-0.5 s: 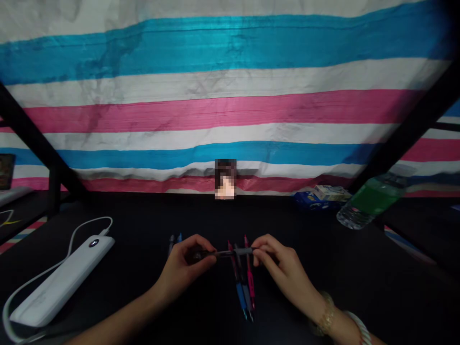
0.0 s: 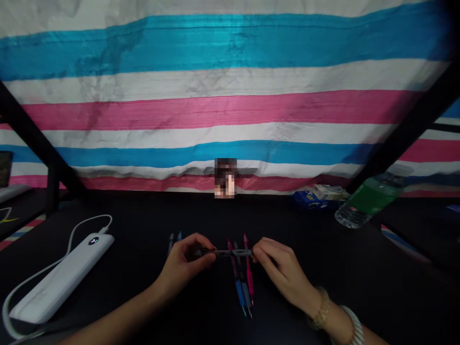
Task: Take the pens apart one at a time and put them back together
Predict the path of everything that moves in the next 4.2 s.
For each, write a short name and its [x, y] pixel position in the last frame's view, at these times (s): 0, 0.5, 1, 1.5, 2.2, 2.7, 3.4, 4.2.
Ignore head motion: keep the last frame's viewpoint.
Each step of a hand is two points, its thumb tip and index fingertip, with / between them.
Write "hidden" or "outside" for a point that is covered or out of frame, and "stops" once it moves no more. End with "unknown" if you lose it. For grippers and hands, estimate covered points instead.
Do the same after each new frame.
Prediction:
clear pen with grey grip: [227, 253] [227, 253] [223, 256] [221, 260] [212, 264] [211, 273] [206, 269] [194, 251]
left hand: [216, 254]/[212, 251] [218, 254]/[212, 249] [212, 250]/[207, 239] [211, 255]/[207, 246] [209, 245]/[201, 224] [211, 245]/[205, 234] [208, 240]/[202, 226] [196, 223]/[189, 214]
right hand: [254, 249]/[253, 261] [249, 257]/[248, 260] [245, 265]/[250, 281] [241, 262]/[254, 294] [248, 260]/[243, 275] [250, 258]/[244, 268] stops

